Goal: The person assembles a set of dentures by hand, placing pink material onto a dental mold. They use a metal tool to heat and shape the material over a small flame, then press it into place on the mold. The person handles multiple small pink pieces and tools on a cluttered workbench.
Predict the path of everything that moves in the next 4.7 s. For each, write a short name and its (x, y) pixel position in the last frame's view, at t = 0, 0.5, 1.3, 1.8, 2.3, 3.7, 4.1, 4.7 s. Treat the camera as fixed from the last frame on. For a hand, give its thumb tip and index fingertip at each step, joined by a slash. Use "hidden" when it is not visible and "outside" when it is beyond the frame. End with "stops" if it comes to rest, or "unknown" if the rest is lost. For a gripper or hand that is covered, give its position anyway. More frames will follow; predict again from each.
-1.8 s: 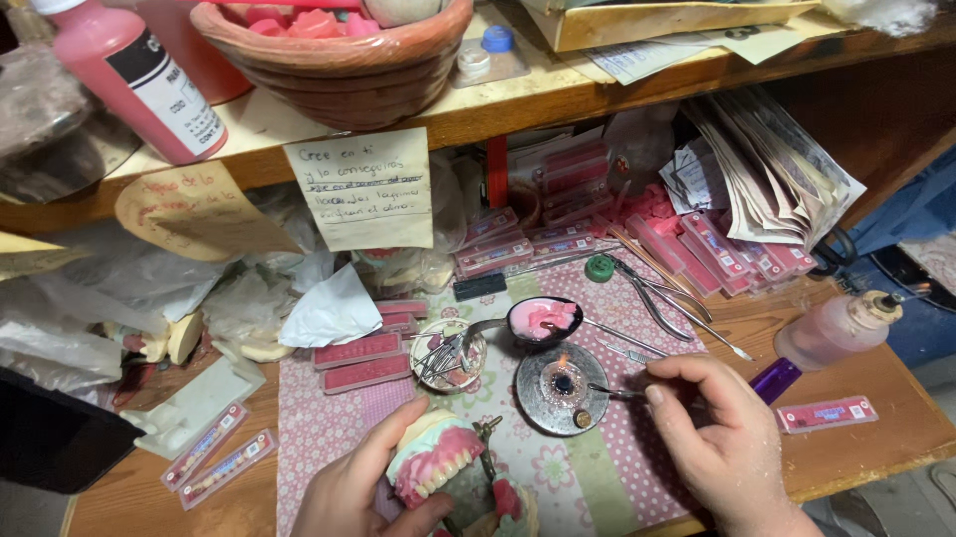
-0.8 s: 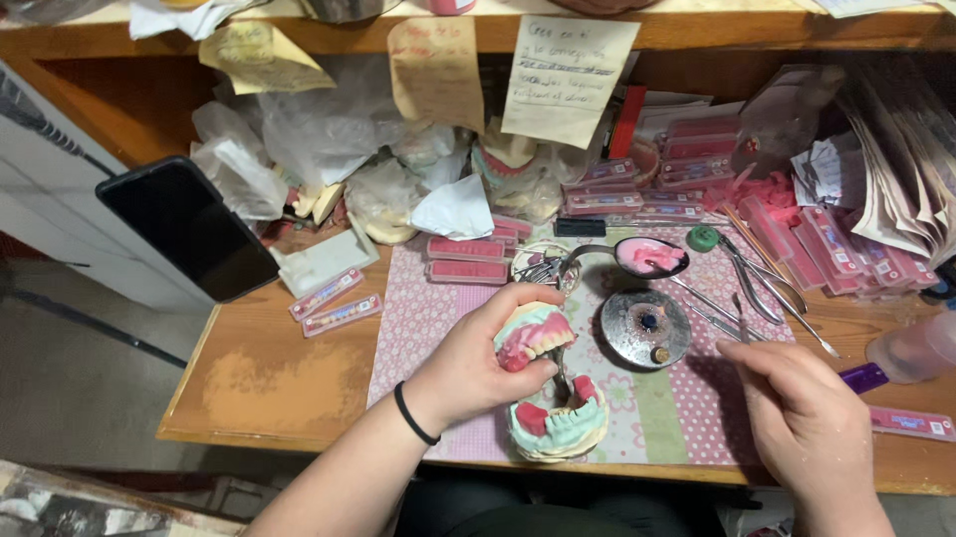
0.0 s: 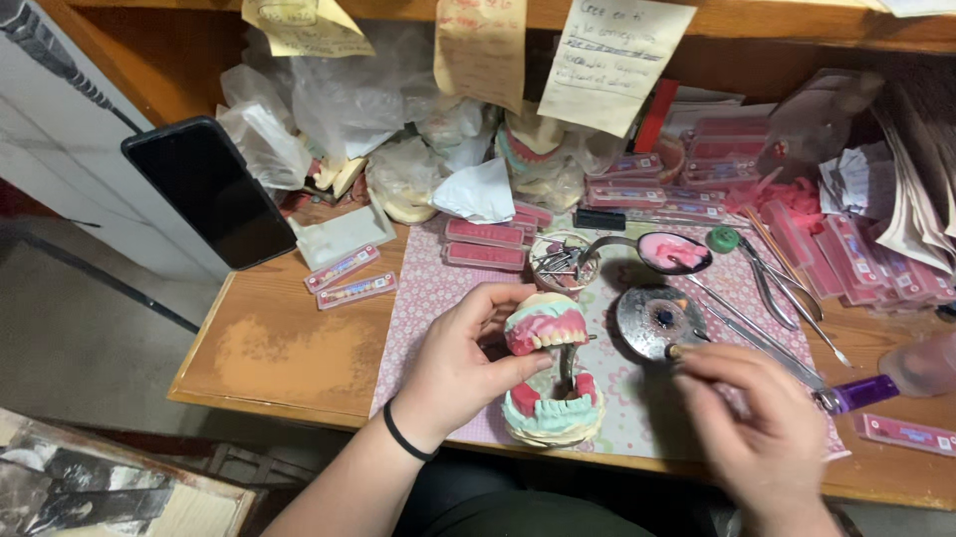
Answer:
hinged dental mold with pink wax dentures: (550, 370) (548, 374) (542, 373) (540, 376) (538, 378) (533, 377) (537, 382) (540, 391)
left hand: (546, 363)/(533, 297) (524, 376)/(504, 338) (522, 369)/(523, 363) (522, 371)/(522, 366) (519, 373)/(522, 366) (519, 381)/(504, 342) (504, 369)/(515, 330) (511, 390)/(517, 347)
right hand: (684, 379)/(684, 368) (580, 360)/(567, 307) (578, 366)/(567, 316) (575, 372)/(567, 318) (571, 373)/(561, 317) (572, 377)/(559, 321) (558, 483)/(562, 326) (557, 459)/(564, 345)

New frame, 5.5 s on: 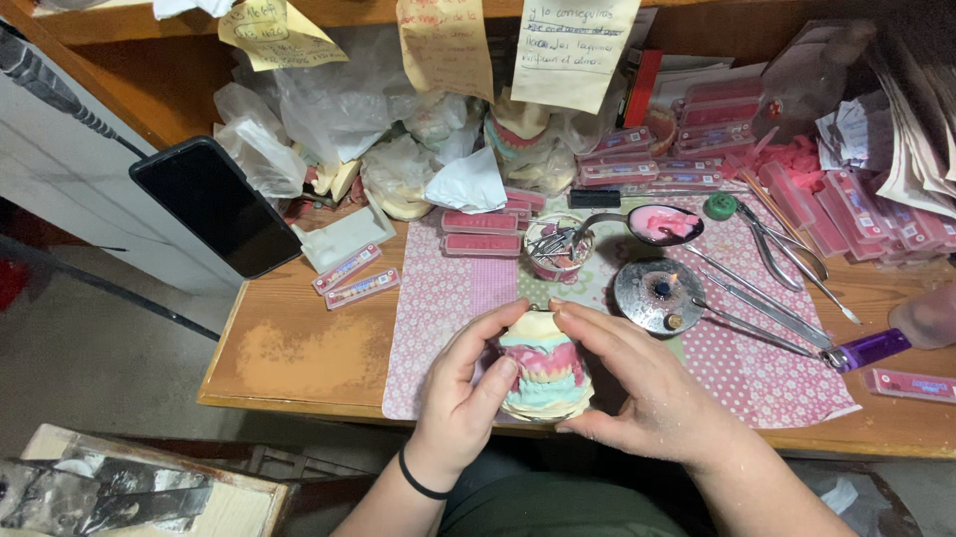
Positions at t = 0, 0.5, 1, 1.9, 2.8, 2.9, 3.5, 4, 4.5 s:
left hand: (511, 360)/(518, 309) (516, 359)/(522, 315) (519, 362)/(520, 313) (520, 366)/(516, 315) (534, 413)/(513, 311) (550, 436)/(514, 314) (544, 423)/(519, 305) (546, 416)/(525, 302) (520, 437)/(516, 300)
right hand: (561, 428)/(561, 320) (563, 426)/(559, 318) (564, 427)/(558, 317) (562, 426)/(558, 317) (564, 421)/(561, 315) (565, 419)/(560, 314) (672, 342)/(723, 364) (660, 322)/(701, 339) (720, 330)/(752, 328)

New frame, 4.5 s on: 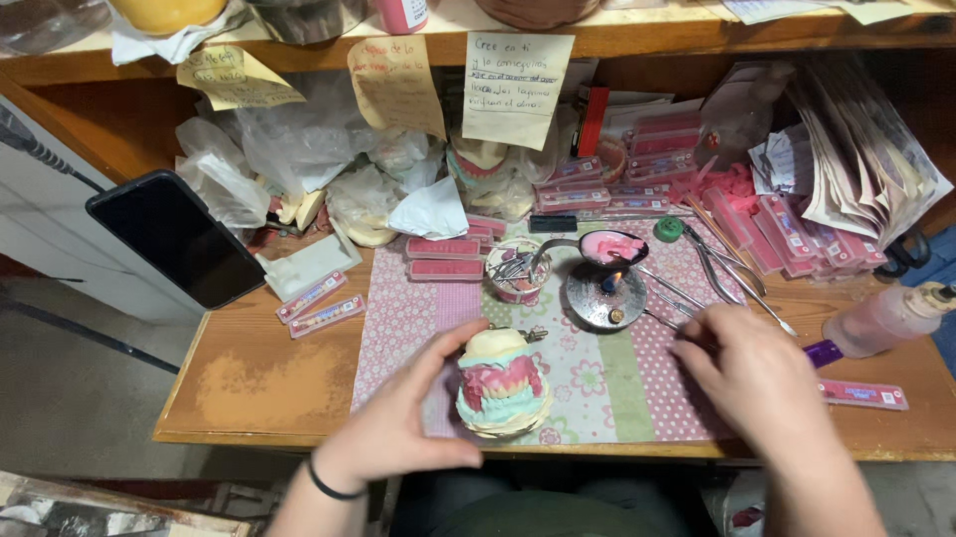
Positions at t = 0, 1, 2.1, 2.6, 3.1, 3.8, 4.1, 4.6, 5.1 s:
hinged dental mold with pink wax dentures: (502, 383) (502, 371) (577, 363) (571, 363) stops
metal wax spatula: (717, 336) (671, 292) (703, 324) (709, 290) (700, 287) (703, 319) (701, 317) (672, 345) (734, 288)
left hand: (481, 463)/(477, 327) (460, 340)/(501, 284) (578, 374)/(569, 301) (568, 361)/(557, 299) (571, 366)/(558, 303) (564, 368)/(559, 304) (565, 366)/(560, 296) stops
right hand: (673, 348)/(702, 346) (649, 299)/(659, 290) (716, 316)/(693, 314) (735, 283)/(710, 283) (715, 283)/(691, 280) (726, 315)/(705, 312) (732, 312)/(708, 313) (694, 352)/(668, 345) (769, 286)/(733, 278)

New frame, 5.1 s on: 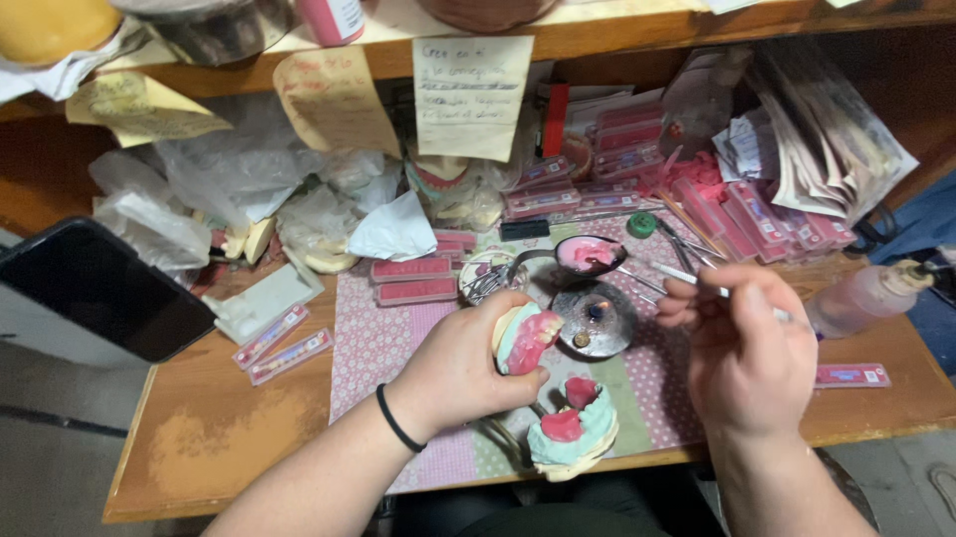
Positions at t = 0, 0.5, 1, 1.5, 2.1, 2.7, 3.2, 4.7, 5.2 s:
metal wax spatula: (710, 288) (683, 292) (653, 356) (658, 369) (639, 381) (686, 294) (682, 332) (703, 376) (689, 294)
left hand: (542, 378)/(531, 311) (544, 386)/(534, 313) (544, 388)/(538, 316) (543, 390)/(537, 314) (542, 389)/(539, 317) (544, 391)/(540, 319) (545, 395)/(543, 315) (540, 399)/(541, 318) (535, 398)/(544, 323)
right hand: (745, 284)/(707, 278) (696, 281)/(668, 278) (674, 355)/(637, 349) (675, 367)/(642, 355) (658, 383)/(622, 370) (700, 282)/(673, 281) (714, 322)/(670, 320) (709, 365)/(671, 357) (705, 284)/(677, 283)

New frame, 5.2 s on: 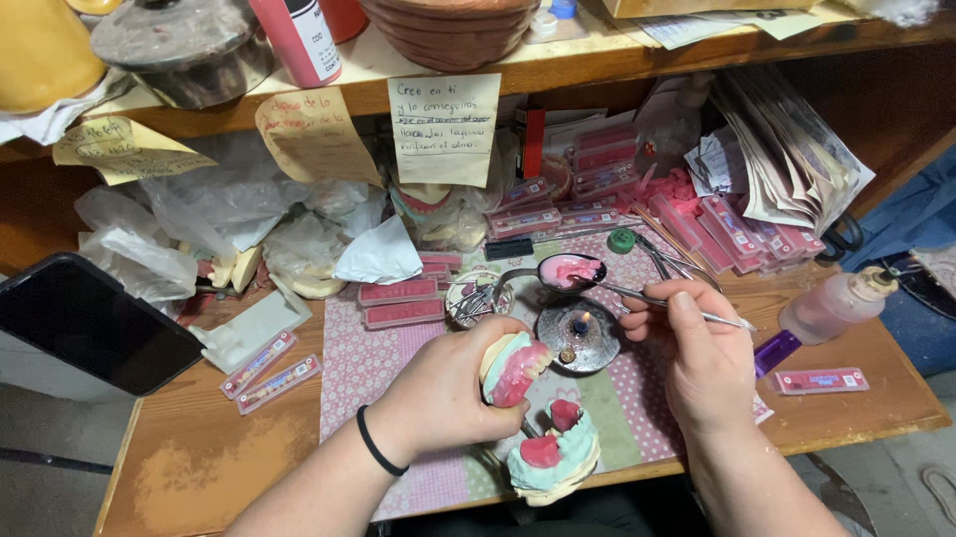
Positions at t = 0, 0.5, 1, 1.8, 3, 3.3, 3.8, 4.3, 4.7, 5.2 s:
metal wax spatula: (663, 304) (636, 390) (618, 399) (647, 404) (663, 312) (625, 390) (610, 401) (639, 395) (644, 394) (674, 306)
right hand: (677, 295)/(652, 294) (662, 400)/(628, 386) (646, 412)/(606, 393) (674, 420)/(638, 400) (694, 305)/(659, 300) (653, 403)/(621, 385) (635, 422)/(598, 394) (664, 411)/(624, 389) (671, 407)/(633, 388) (686, 300)/(670, 296)

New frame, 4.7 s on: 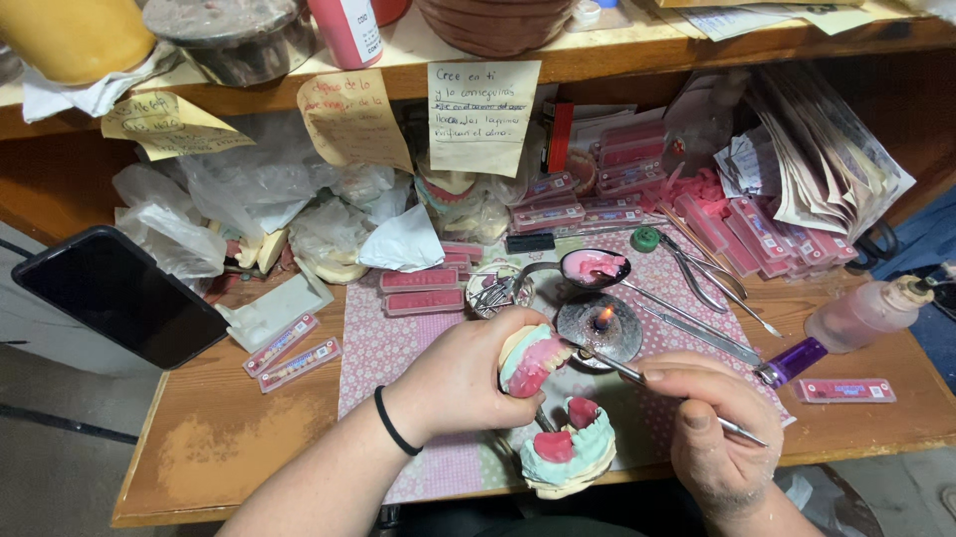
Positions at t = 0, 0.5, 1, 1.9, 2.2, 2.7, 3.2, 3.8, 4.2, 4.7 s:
hinged dental mold with pink wax dentures: (550, 409) (549, 408) (551, 406) (511, 383) (496, 374) (492, 369) (492, 366) (489, 349) stops
metal wax spatula: (665, 391) (698, 306) (712, 310) (692, 350) (690, 349) (690, 352) (705, 363) stops
left hand: (534, 405)/(549, 331) (531, 401)/(549, 336) (532, 402)/(550, 333) (487, 377)/(491, 300) (473, 371)/(481, 291) (475, 367)/(481, 291) (483, 358)/(488, 284) (488, 334)/(476, 263) (486, 344)/(454, 253) (465, 351)/(428, 262)
right hand: (692, 406)/(653, 385) (710, 300)/(693, 296) (727, 305)/(711, 301) (691, 357)/(678, 345) (690, 357)/(679, 346) (673, 362)/(682, 332) (547, 466)/(571, 395) (524, 431)/(544, 372) (527, 433)/(550, 367) (532, 430)/(560, 366)

